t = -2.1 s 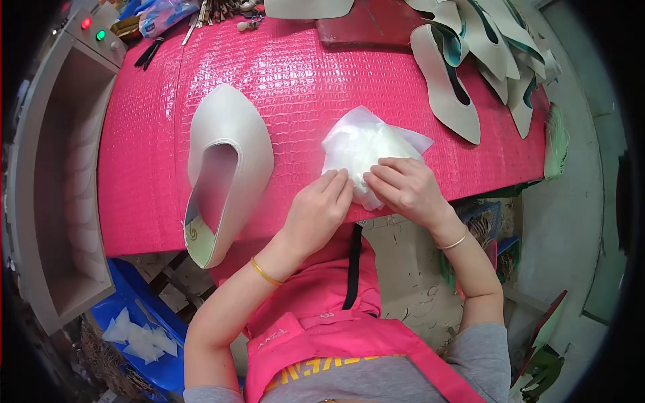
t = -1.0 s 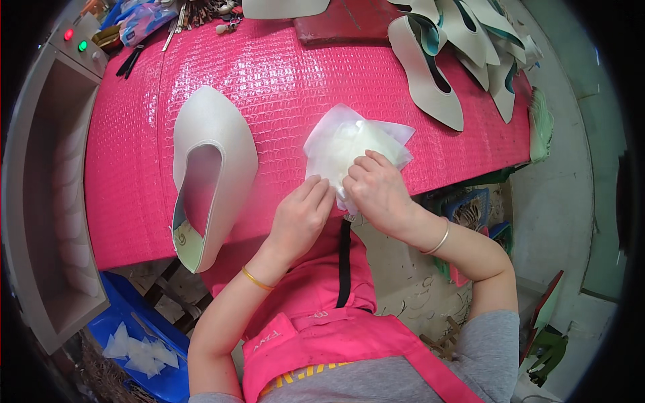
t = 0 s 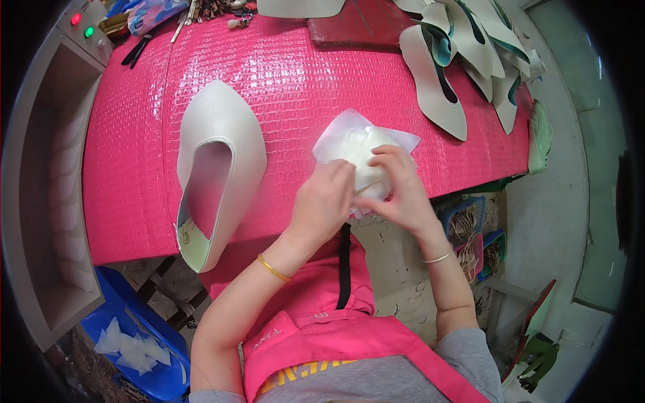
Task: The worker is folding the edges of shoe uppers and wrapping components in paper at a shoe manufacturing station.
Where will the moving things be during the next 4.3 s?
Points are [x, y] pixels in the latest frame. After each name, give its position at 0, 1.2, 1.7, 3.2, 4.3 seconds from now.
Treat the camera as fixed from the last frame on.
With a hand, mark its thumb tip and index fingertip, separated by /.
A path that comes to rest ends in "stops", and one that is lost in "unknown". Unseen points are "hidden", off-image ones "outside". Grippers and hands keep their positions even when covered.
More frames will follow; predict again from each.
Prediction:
white shoe upper with green and teal lining: [236, 166] [236, 166] [236, 166] [213, 236] [221, 235]
triangular translucent white sheet: hidden [397, 154] [352, 179] [200, 219] [199, 215]
left hand: [347, 187]/[351, 169] [376, 186]/[383, 163] [344, 157]/[349, 165] [174, 238]/[178, 245] [187, 272]/[181, 251]
right hand: [370, 185]/[375, 162] [432, 142]/[428, 139] [413, 199]/[426, 159] [212, 205]/[221, 208] [230, 253]/[202, 221]

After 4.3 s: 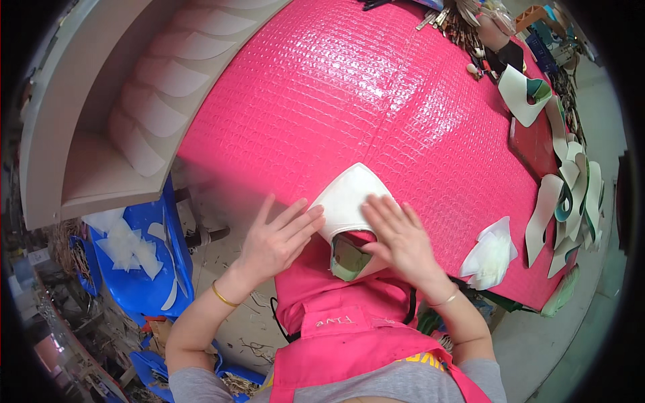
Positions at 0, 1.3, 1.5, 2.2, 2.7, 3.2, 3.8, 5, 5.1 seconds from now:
white shoe upper with green and teal lining: [359, 227] [413, 117] [414, 128] [414, 128] [414, 128] [414, 128] [474, 134] [510, 138] [512, 128]
triangular translucent white sheet: [355, 197] [423, 90] [428, 96] [428, 96] [428, 96] hidden hidden hidden hidden
long curved white reinforcement strip: hidden [223, 18] [223, 18] [223, 18] outside [369, 9] [502, 172] [534, 107] [526, 95]
left hand: [304, 238]/[319, 218] [259, 11]/[262, 12] [266, 12]/[264, 14] [267, 11]/[264, 13] outside unknown
right hand: [364, 250]/[363, 208] [432, 61]/[430, 62] outside [380, 12]/outside [454, 101]/[445, 76] [433, 52]/[414, 10] [542, 205]/[551, 173] [505, 171]/[554, 171] [495, 173]/[537, 166]

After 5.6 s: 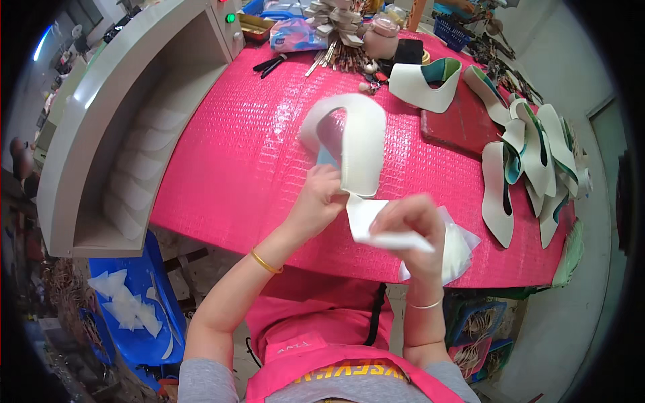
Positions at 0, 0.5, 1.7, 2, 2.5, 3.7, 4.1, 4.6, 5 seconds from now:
white shoe upper with green and teal lining: [355, 141] [355, 159] [310, 148] [307, 158] [307, 163] [275, 145] [288, 168] [284, 126] [283, 114]
long curved white reinforcement strip: [381, 224] [366, 182] [299, 166] [289, 184] [283, 185] [244, 158] hidden hidden hidden
left hand: [346, 198]/[358, 189] [348, 231]/[351, 223] [277, 155]/[291, 151] [261, 153]/[279, 150] [262, 145]/[277, 146] [257, 170]/[222, 159] [251, 159]/[243, 169] [200, 119]/[261, 100] [240, 135]/[271, 124]
right hand: [375, 233]/[388, 216] [376, 157]/[377, 152] [319, 194]/[311, 174] [304, 216]/[304, 208] [294, 213]/[284, 203] [260, 199]/[255, 180] [277, 123]/[296, 123] [273, 129]/[274, 118] [328, 42]/[306, 73]

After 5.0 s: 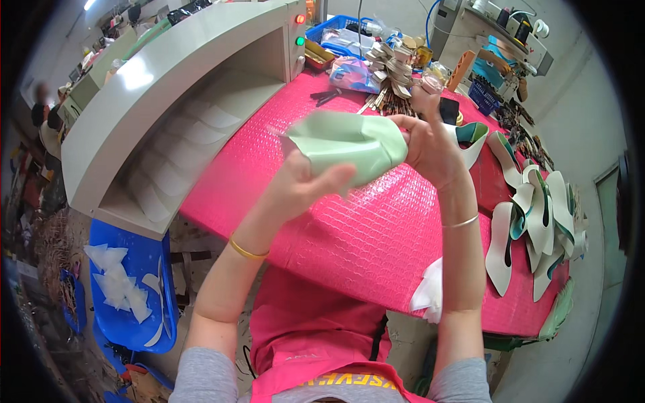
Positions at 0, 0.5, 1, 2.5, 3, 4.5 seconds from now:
white shoe upper with green and teal lining: [348, 147] [347, 185] [343, 187] [346, 199] [340, 210] [323, 210]
left hand: [337, 159]/[354, 156] [335, 216]/[357, 196] [336, 233]/[348, 220] [352, 230]/[353, 224] [336, 250]/[338, 244] [351, 257]/[354, 235]
right hand: [410, 102]/[386, 121] [358, 134]/[367, 151] [355, 132]/[365, 147] [393, 228]/[392, 225] [373, 246]/[371, 243] [360, 228]/[363, 220]

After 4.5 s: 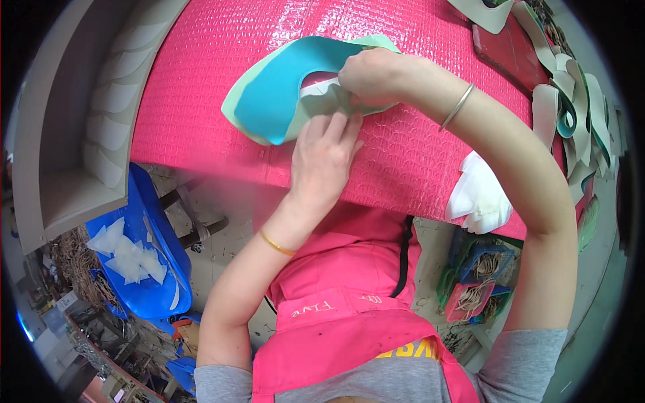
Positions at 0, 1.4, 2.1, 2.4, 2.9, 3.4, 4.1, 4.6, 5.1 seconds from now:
white shoe upper with green and teal lining: [300, 89] [391, 48] [369, 50] [427, 32] [327, 80] [329, 76] [347, 75] [358, 77] [357, 80]
left hand: [354, 148]/[354, 117] [398, 118]/[396, 118] [413, 113]/[412, 96] [401, 100]/[395, 100] [323, 173]/[327, 150] [340, 167]/[343, 135] [360, 168]/[355, 136] [356, 166]/[355, 138] [363, 165]/[365, 135]
right hand: [360, 104]/[363, 93] [443, 81]/[435, 72] [420, 69]/[418, 62] [449, 76]/[443, 64] [345, 119]/[346, 100] [364, 115]/[355, 100] [360, 115]/[360, 101] [358, 123]/[345, 96] [380, 116]/[357, 99]

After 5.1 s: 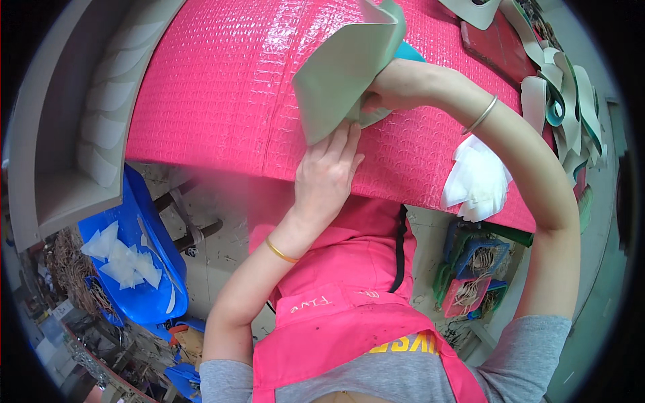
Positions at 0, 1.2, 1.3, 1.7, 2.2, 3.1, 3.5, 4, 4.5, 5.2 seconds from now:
white shoe upper with green and teal lining: [349, 73] [357, 61] [357, 59] [376, 63] [360, 62] [374, 92] [375, 80] [364, 37] [310, 90] [352, 109]
left hand: [357, 156]/[358, 126] [395, 135]/[389, 101] [397, 133]/[393, 99] [408, 130]/[394, 92] [324, 145]/[327, 115] [377, 172]/[383, 135] [401, 167]/[402, 127] [405, 109]/[410, 103] [284, 159]/[307, 130] [330, 48]/[305, 43]
right hand: [371, 107]/[349, 92] [379, 84]/[370, 78] [385, 87]/[376, 80] [395, 82]/[375, 65] [356, 149]/[341, 103] [429, 155]/[428, 144] [429, 157]/[425, 140] [438, 47]/[431, 7] [319, 96]/[333, 112] [363, 113]/[364, 99]

